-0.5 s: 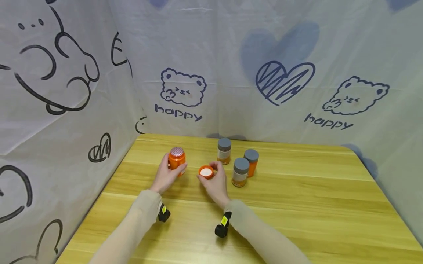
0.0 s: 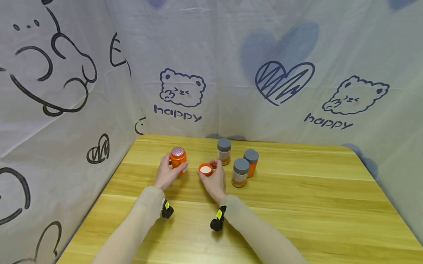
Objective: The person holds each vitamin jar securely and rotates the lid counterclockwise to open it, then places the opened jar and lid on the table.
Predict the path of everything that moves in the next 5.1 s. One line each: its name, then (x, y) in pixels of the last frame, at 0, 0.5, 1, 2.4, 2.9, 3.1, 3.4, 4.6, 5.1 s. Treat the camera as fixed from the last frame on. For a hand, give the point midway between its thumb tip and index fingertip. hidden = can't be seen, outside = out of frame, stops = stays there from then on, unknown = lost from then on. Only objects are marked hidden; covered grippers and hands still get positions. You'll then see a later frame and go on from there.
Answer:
left hand: (182, 156) (182, 157) (183, 157) (182, 163) (181, 159) (180, 152) (180, 146) (230, 158) (236, 166)
right hand: (204, 165) (204, 164) (203, 167) (203, 167) (202, 165) (201, 160) (201, 155) (259, 157) (262, 164)

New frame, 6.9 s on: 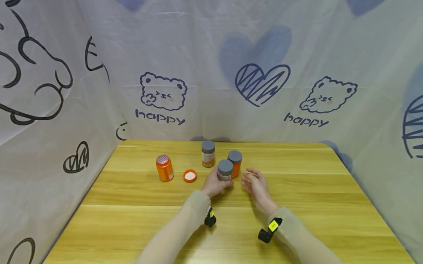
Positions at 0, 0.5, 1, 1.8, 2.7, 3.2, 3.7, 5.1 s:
white-labeled vitamin jar with gray lid: (225, 175) (222, 176) (218, 174) (217, 175) (217, 185) (217, 188) stops
left hand: (227, 173) (225, 172) (221, 171) (218, 176) (216, 184) (215, 186) (215, 187) (217, 191)
right hand: (243, 170) (243, 170) (239, 170) (233, 167) (222, 169) (218, 175) stops

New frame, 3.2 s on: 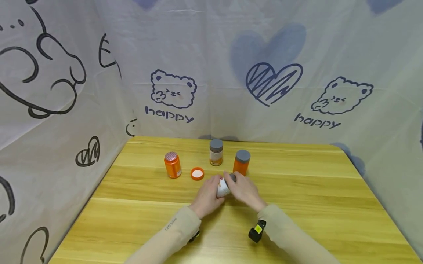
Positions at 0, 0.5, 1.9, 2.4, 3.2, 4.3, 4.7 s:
left hand: (222, 185) (222, 186) (225, 190) (226, 193) (225, 189) stops

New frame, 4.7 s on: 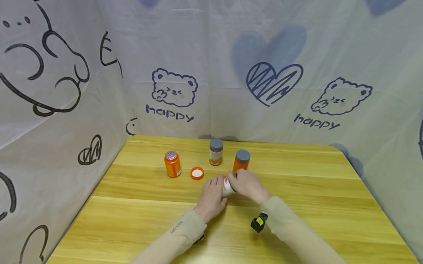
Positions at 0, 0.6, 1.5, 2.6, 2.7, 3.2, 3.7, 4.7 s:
right hand: (229, 176) (229, 179) (225, 182) (226, 187) (226, 187) (224, 184) (230, 174) (229, 181)

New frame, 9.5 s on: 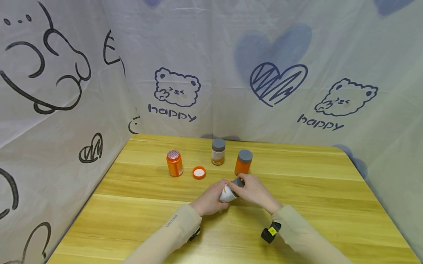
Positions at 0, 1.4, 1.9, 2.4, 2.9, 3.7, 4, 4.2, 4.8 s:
right hand: (229, 181) (228, 185) (228, 186) (229, 187) (228, 186) (233, 173) (232, 176) (232, 178) (230, 183)

